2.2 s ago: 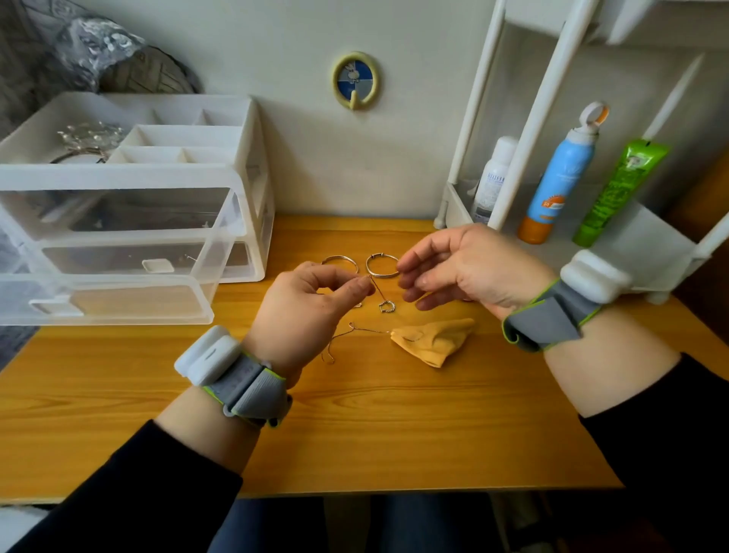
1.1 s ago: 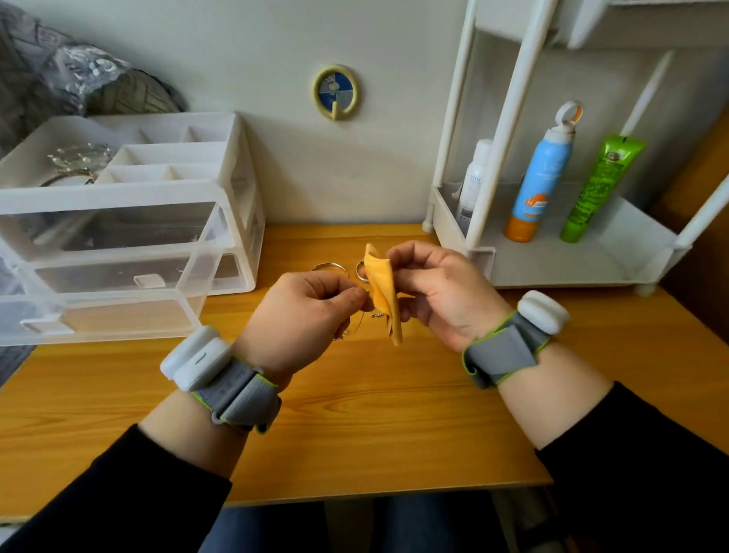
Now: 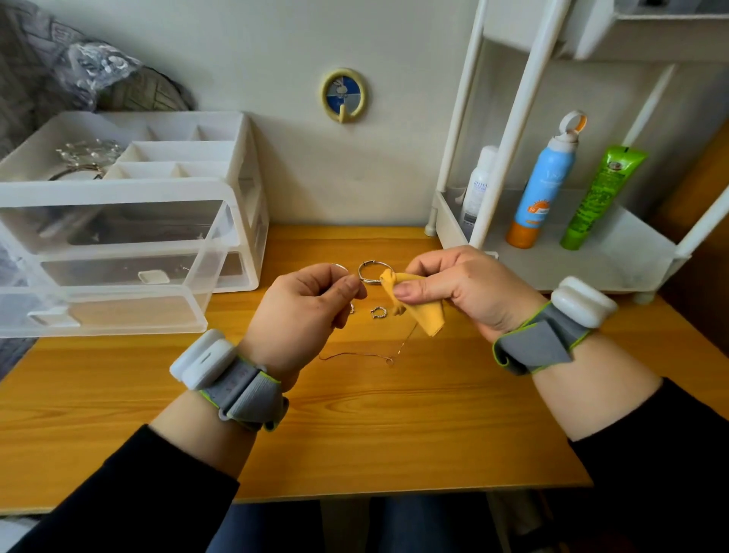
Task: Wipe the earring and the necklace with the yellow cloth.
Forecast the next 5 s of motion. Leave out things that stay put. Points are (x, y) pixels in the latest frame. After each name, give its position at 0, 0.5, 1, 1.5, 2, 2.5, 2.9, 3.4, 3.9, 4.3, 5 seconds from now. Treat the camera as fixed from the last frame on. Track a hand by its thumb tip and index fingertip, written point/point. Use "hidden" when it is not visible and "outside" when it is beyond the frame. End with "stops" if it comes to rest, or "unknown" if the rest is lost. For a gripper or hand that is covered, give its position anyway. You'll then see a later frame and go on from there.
yellow cloth: (418, 302) (429, 296) (417, 300) (404, 296) (413, 293) (433, 287) (450, 268) (431, 281) (415, 285) (427, 284) (430, 270)
thin chain necklace: (385, 357) (370, 366) (370, 352) (380, 352) (376, 348) (365, 341) (361, 316) (367, 361) (368, 360) (365, 361) (371, 350)
left hand: (354, 272)/(366, 294) (335, 282)/(347, 299) (328, 286)/(335, 298) (349, 283)/(367, 274) (375, 269)/(372, 275) (344, 270)/(345, 281) (328, 255)/(327, 267) (346, 307)/(345, 317) (378, 276)/(386, 279) (350, 285)/(341, 296) (342, 298)/(339, 310)
right hand: (386, 292)/(393, 298) (400, 286)/(408, 294) (388, 287)/(398, 296) (377, 283)/(385, 293) (382, 279)/(389, 289) (404, 273)/(409, 283) (425, 259)/(427, 263) (401, 271)/(409, 275) (386, 273)/(392, 281) (396, 273)/(402, 280) (401, 260)/(408, 264)

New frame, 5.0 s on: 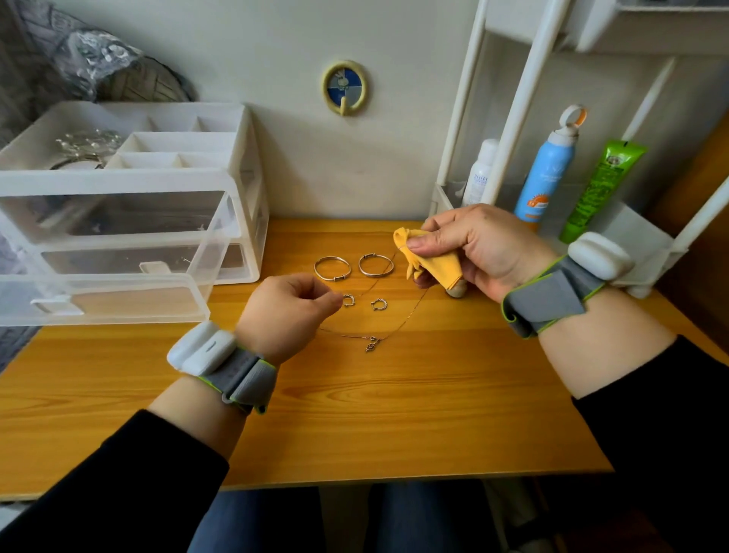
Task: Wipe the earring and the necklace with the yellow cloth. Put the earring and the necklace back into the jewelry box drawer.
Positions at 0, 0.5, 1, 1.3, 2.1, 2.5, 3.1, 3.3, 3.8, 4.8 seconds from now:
yellow cloth: (432, 260) (415, 257) (435, 260) (442, 260) (420, 269) (421, 274) (426, 278) (422, 280) (412, 287) hidden
thin chain necklace: (372, 340) (373, 340) (380, 324) (376, 329) (387, 331) (384, 331) (374, 346) (372, 347) (340, 336) (350, 321)
left hand: (343, 289)/(341, 301) (376, 250)/(389, 250) (339, 257)/(341, 268) (329, 277)/(328, 287) (378, 263)/(387, 245) (392, 262)/(388, 276) (346, 265)/(346, 275) (342, 265)/(341, 277) (350, 255)/(360, 265) (364, 252)/(369, 266)
right hand: (403, 250)/(410, 254) (383, 245)/(388, 252) (406, 252)/(409, 255) (415, 248)/(420, 254) (393, 258)/(396, 265) (395, 264)/(397, 270) (401, 268)/(400, 275) (397, 265)/(396, 277) (403, 277)/(400, 273) (352, 332)/(350, 315)

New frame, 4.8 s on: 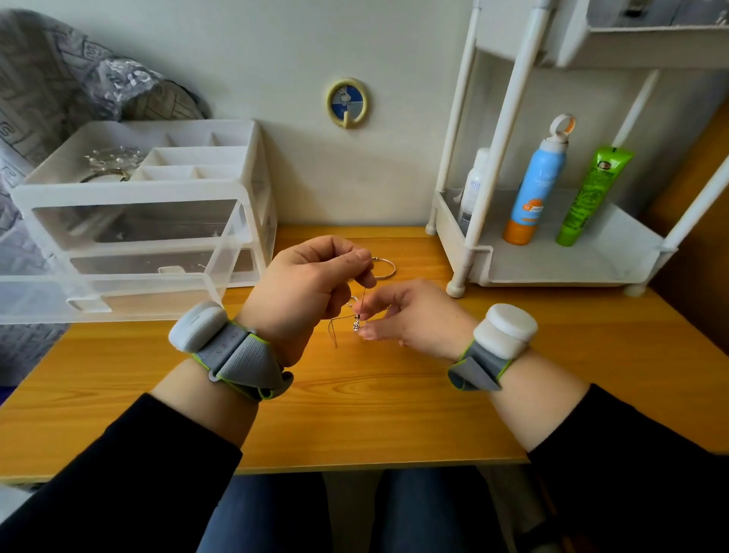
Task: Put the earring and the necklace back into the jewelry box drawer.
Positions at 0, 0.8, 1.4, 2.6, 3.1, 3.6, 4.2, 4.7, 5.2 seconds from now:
thin chain necklace: (353, 317) (325, 327) (305, 281) outside (16, 232) (36, 269) (32, 288) hidden hidden
left hand: (365, 252)/(369, 265) (309, 253)/(318, 264) (302, 270)/(327, 274) outside (20, 200)/(25, 199) (35, 238)/(39, 242) (31, 236)/(35, 241) (85, 217)/(88, 218) (260, 217)/(263, 213)
right hand: (355, 329)/(353, 313) (339, 283)/(327, 270) (301, 189)/(294, 181) (63, 133)/(40, 116) (63, 218)/(26, 211) (83, 259)/(53, 254) (77, 259)/(50, 251) (114, 205)/(99, 195) (298, 196)/(292, 190)

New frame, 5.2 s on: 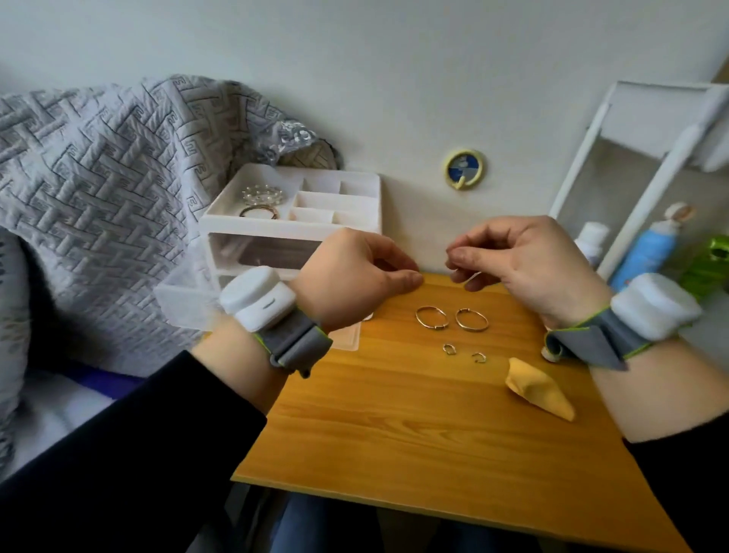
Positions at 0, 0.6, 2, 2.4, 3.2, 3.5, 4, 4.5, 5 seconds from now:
small silver hoop earring: (449, 349) (449, 349) hidden hidden (468, 310) (432, 259) hidden hidden hidden
small silver hoop earring: (480, 357) (480, 357) (480, 360) (480, 356) (485, 308) (457, 272) (332, 274) (328, 293) (324, 310)
left hand: (424, 272)/(421, 268) (470, 334)/(468, 329) (447, 347)/(440, 337) (448, 343)/(438, 335) (471, 293)/(465, 291) (431, 246)/(425, 242) (305, 255)/(303, 259) (299, 283)/(295, 286) (298, 291)/(296, 294)
right hand: (449, 256)/(447, 251) (490, 327)/(487, 323) (480, 355)/(477, 357) (480, 349)/(479, 349) (488, 303)/(488, 305) (460, 268)/(458, 268) (336, 263)/(337, 268) (317, 278)/(316, 284) (316, 285)/(324, 296)

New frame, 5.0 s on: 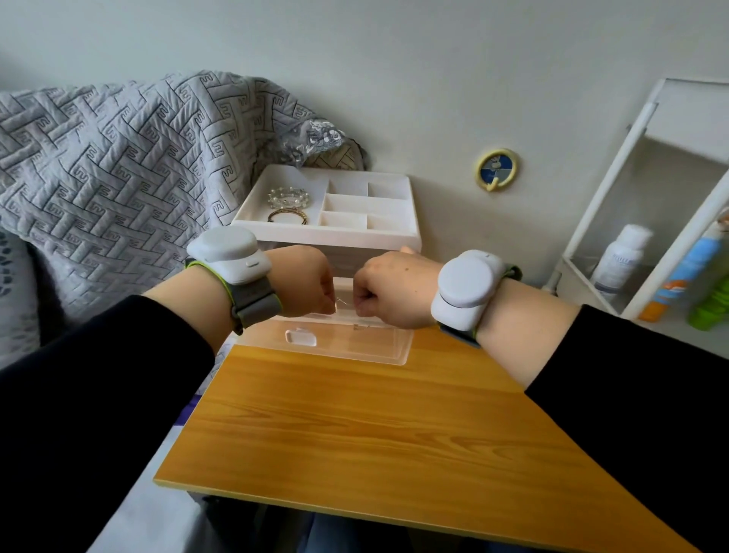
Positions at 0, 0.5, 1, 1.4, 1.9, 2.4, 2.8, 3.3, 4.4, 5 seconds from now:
small silver hoop earring: (370, 322) (365, 337) stops
large silver hoop earring: (466, 324) (466, 324) (466, 324) (466, 324) (466, 324) (468, 323) (473, 331) (500, 329) (325, 260) (308, 289)
large silver hoop earring: (508, 327) (508, 327) (508, 327) (508, 327) (508, 327) (507, 325) (510, 332) (521, 313) (360, 259) (341, 290)
left hand: (338, 302)/(333, 304) (342, 295)/(339, 296) (433, 262)/(435, 260) (532, 299)/(534, 291) (488, 337)/(476, 318) (468, 332)/(466, 332) (469, 328)/(468, 328) (502, 323)/(494, 323) (321, 260)/(322, 267) (309, 283)/(306, 285)
right hand: (357, 295)/(364, 306) (364, 282)/(365, 293) (460, 259)/(457, 260) (540, 295)/(539, 294) (526, 335)/(517, 325) (508, 332)/(500, 329) (510, 331)/(508, 334) (526, 313)/(523, 318) (370, 256)/(366, 261) (349, 277)/(351, 287)

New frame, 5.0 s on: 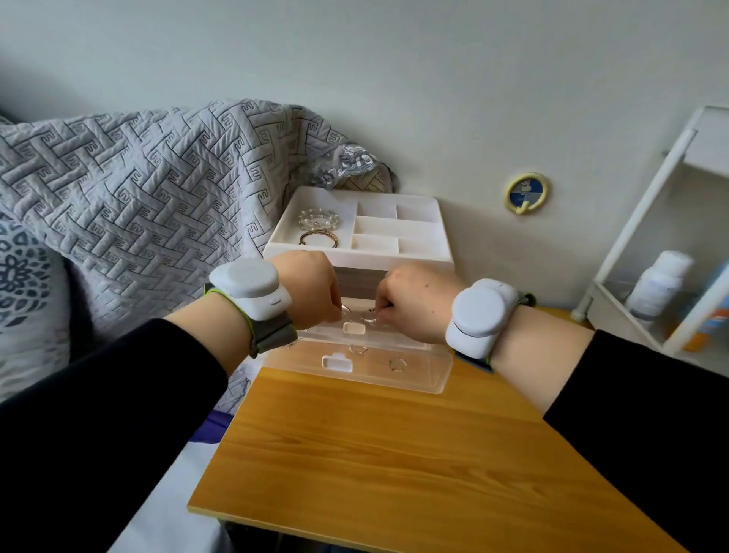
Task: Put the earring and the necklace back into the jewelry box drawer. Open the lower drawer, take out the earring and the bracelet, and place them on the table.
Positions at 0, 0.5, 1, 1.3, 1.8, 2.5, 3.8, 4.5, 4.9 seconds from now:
clear plastic drawer: (353, 340) (353, 340) (353, 340) (355, 338) (356, 322) (359, 293) (355, 284) stops
left hand: (342, 306)/(338, 307) (340, 313)/(335, 314) (364, 324)/(349, 313) (337, 349)/(332, 329) (336, 322)/(330, 311) (327, 280)/(331, 243) (356, 329)/(337, 325) (351, 320)/(346, 317) (357, 318)/(346, 324)
right hand: (382, 301)/(383, 311) (391, 299)/(393, 311) (381, 313)/(391, 319) (392, 358)/(399, 336) (413, 327)/(421, 328) (414, 287)/(415, 279) (439, 321)/(450, 298) (450, 327)/(443, 292) (453, 326)/(442, 293)

